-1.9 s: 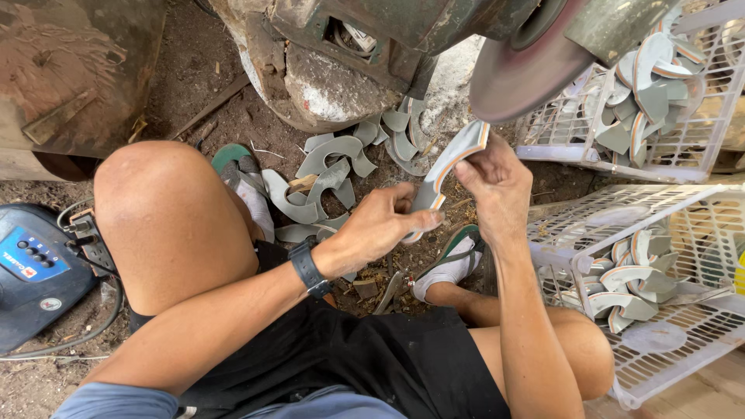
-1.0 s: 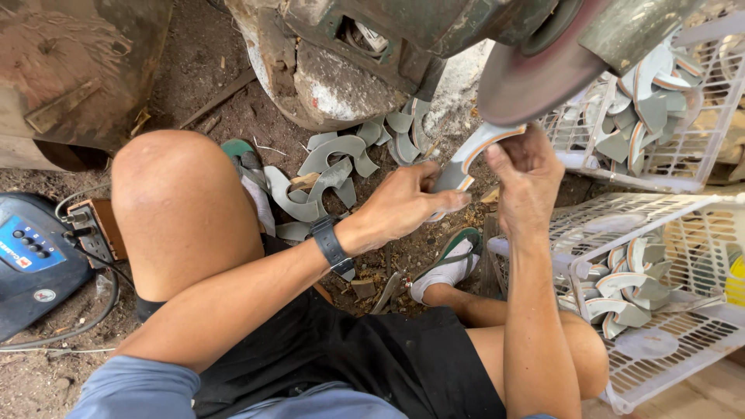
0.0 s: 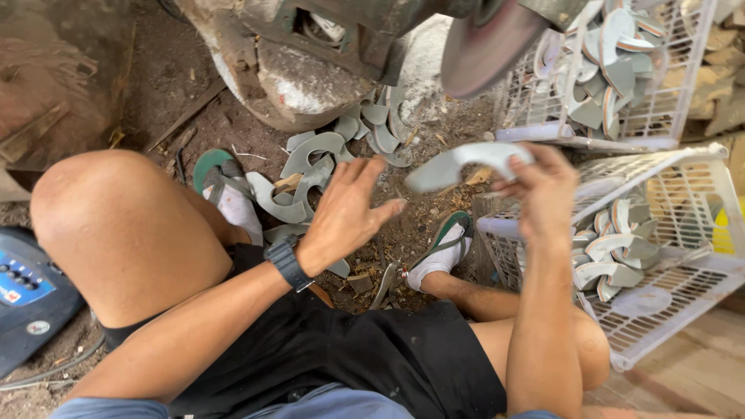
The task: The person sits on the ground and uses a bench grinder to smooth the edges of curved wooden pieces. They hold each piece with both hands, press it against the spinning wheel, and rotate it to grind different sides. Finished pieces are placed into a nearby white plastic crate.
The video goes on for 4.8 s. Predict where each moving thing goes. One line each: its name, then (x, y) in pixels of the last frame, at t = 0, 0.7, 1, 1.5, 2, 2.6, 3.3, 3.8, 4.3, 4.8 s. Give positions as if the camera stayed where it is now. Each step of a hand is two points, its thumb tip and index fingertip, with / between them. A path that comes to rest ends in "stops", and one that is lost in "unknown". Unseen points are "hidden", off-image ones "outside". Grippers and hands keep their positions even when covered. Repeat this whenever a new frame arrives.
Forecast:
curved grey wooden piece: (468, 157) (626, 98) stops
curved grey wooden piece: hidden hidden hidden (452, 178) (461, 130) (461, 113) (460, 124) (448, 161) (448, 158) (457, 129)
left hand: (404, 204)/(383, 157) (381, 168)/(374, 150) (384, 166)/(375, 154) (427, 226)/(411, 185) (456, 171)/(430, 129) (469, 135)/(439, 109) (472, 148)/(439, 118) (428, 217)/(416, 203) (428, 219)/(420, 191) (460, 156)/(445, 135)
right hand: (512, 156)/(514, 140) (349, 241)/(336, 230) (334, 241)/(329, 229) (460, 181)/(446, 154) (489, 120)/(498, 73) (500, 86)/(506, 44) (487, 100)/(498, 57) (459, 168)/(473, 117) (459, 170)/(473, 116) (488, 108)/(496, 70)

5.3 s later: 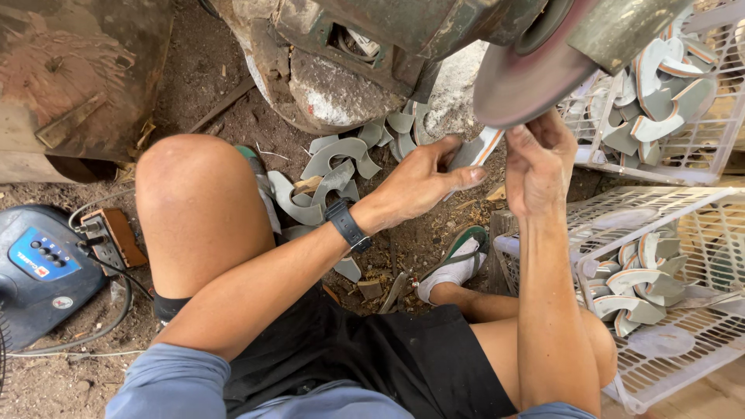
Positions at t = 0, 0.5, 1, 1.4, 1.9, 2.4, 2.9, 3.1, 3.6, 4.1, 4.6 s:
curved grey wooden piece: (482, 147) (466, 179) (485, 150) (473, 199) (478, 203) (524, 125) (493, 147) (492, 147) (457, 156) (485, 149) (450, 159)
left hand: (481, 178)/(465, 146) (441, 240)/(431, 190) (466, 195)/(450, 149) (437, 250)/(432, 190) (438, 198)/(449, 209) (497, 193)/(478, 156) (499, 178)/(489, 155) (497, 177)/(485, 152) (451, 209)/(441, 202) (487, 184)/(472, 161) (444, 217)/(436, 205)
right hand: (511, 130)/(522, 93) (473, 193)/(496, 139) (502, 148)/(524, 100) (481, 215)/(508, 158) (499, 198)/(525, 155) (513, 145)/(556, 98) (515, 124)/(556, 78) (514, 123)/(553, 75) (457, 169)/(475, 135) (502, 133)/(535, 91) (450, 174)/(478, 128)

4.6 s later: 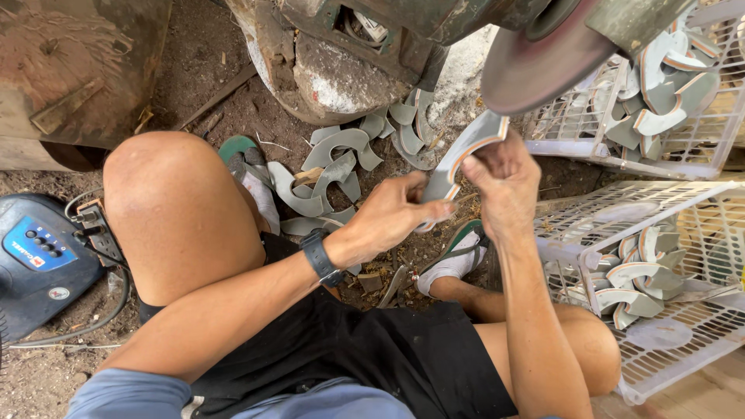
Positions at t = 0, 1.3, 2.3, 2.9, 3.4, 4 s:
curved grey wooden piece: (459, 151) (463, 140) (468, 140) (465, 158) (670, 92) (670, 92)
left hand: (455, 209)/(445, 197) (463, 186)/(452, 184) (462, 185)/(450, 186) (427, 208)/(417, 165) (418, 189)/(406, 162) (411, 147)/(403, 136)
right hand: (461, 165)/(489, 120) (479, 135)/(502, 98) (483, 129)/(502, 99) (490, 183)/(506, 146) (619, 159)/(627, 154) (329, 235)/(331, 224)

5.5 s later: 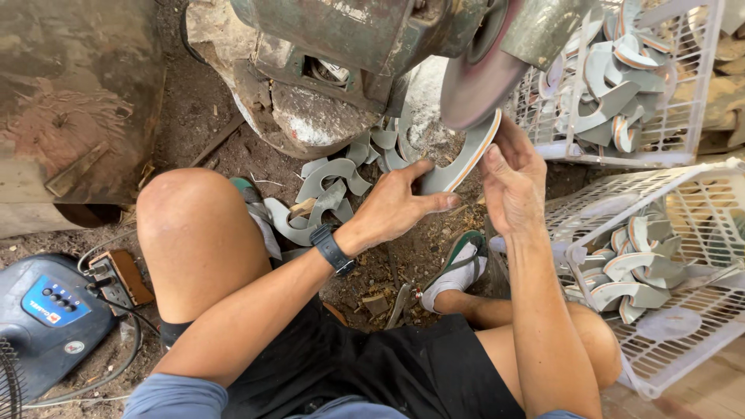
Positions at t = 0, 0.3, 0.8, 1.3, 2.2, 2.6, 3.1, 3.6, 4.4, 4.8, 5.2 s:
curved grey wooden piece: (468, 157) (458, 145) (455, 138) (453, 136) (444, 189) (449, 159) (451, 174) (447, 147) (440, 169) (447, 168) (434, 174)
left hand: (458, 202)/(431, 160) (463, 175)/(440, 151) (469, 157)/(454, 155) (470, 151)/(457, 150) (436, 249)/(415, 211) (453, 198)/(438, 177) (438, 228)/(421, 205) (460, 166)/(439, 149) (433, 216)/(423, 195) (446, 210)/(423, 173) (433, 220)/(414, 185)
right hand: (489, 147)/(494, 109) (487, 126)/(493, 89) (489, 109)/(490, 83) (491, 104)/(494, 77) (456, 194)/(468, 148) (473, 149)/(486, 108) (467, 176)/(478, 131) (486, 121)/(492, 92) (452, 171)/(470, 124) (464, 163)/(481, 120) (449, 177)/(467, 131)

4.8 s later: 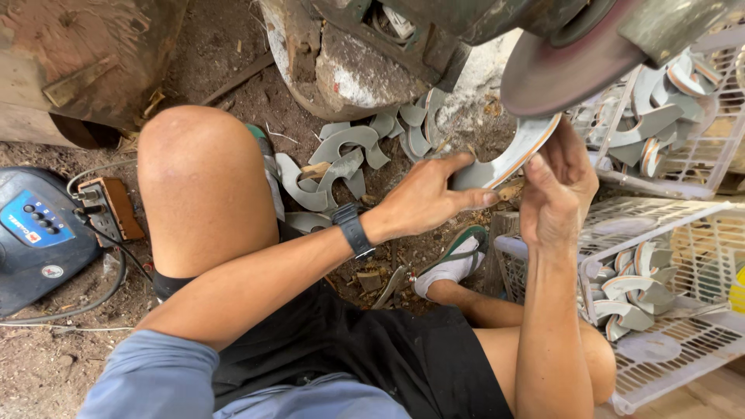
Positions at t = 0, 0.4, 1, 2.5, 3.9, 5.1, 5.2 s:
curved grey wooden piece: (514, 157) (498, 161) (502, 159) (539, 140) (524, 134) (497, 138) (489, 138)
left hand: (495, 202)/(471, 156) (481, 211)/(459, 168) (475, 206)/(456, 164) (539, 171)/(522, 155) (520, 177)/(501, 163) (499, 178)/(484, 179) (485, 184)/(470, 186)
right hand: (530, 156)/(554, 110) (511, 168)/(537, 119) (515, 165)/(544, 119) (566, 122)/(600, 82) (552, 127)/(576, 91) (523, 124)/(543, 92) (509, 133)/(530, 98)

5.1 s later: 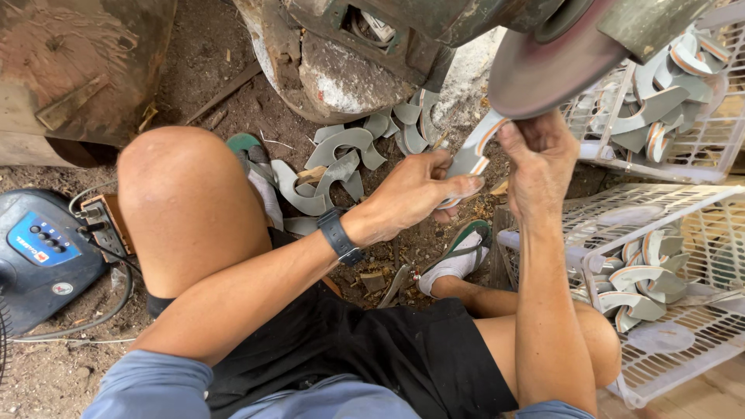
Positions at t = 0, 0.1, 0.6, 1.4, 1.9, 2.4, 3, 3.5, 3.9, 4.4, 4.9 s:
curved grey wooden piece: (475, 142) (468, 143) (470, 145) (468, 144) (456, 156) (481, 144) (447, 154) (458, 154) (477, 142) (459, 145) (472, 166)
left hand: (478, 182)/(466, 183) (465, 189)/(454, 191) (467, 191)/(454, 193) (458, 199)/(446, 195) (425, 212)/(415, 173) (475, 191)/(463, 182) (417, 212)/(404, 168) (425, 205)/(416, 165) (457, 205)/(444, 181) (441, 208)/(432, 193) (436, 198)/(438, 155)
right hand: (499, 128)/(518, 94) (486, 137)/(506, 100) (486, 141)/(506, 109) (482, 145)/(507, 108) (476, 174)/(502, 134) (511, 136)/(529, 100) (471, 180)/(489, 142) (482, 181)/(502, 141) (498, 152)/(519, 109) (475, 156)/(493, 118) (517, 187)/(510, 172)

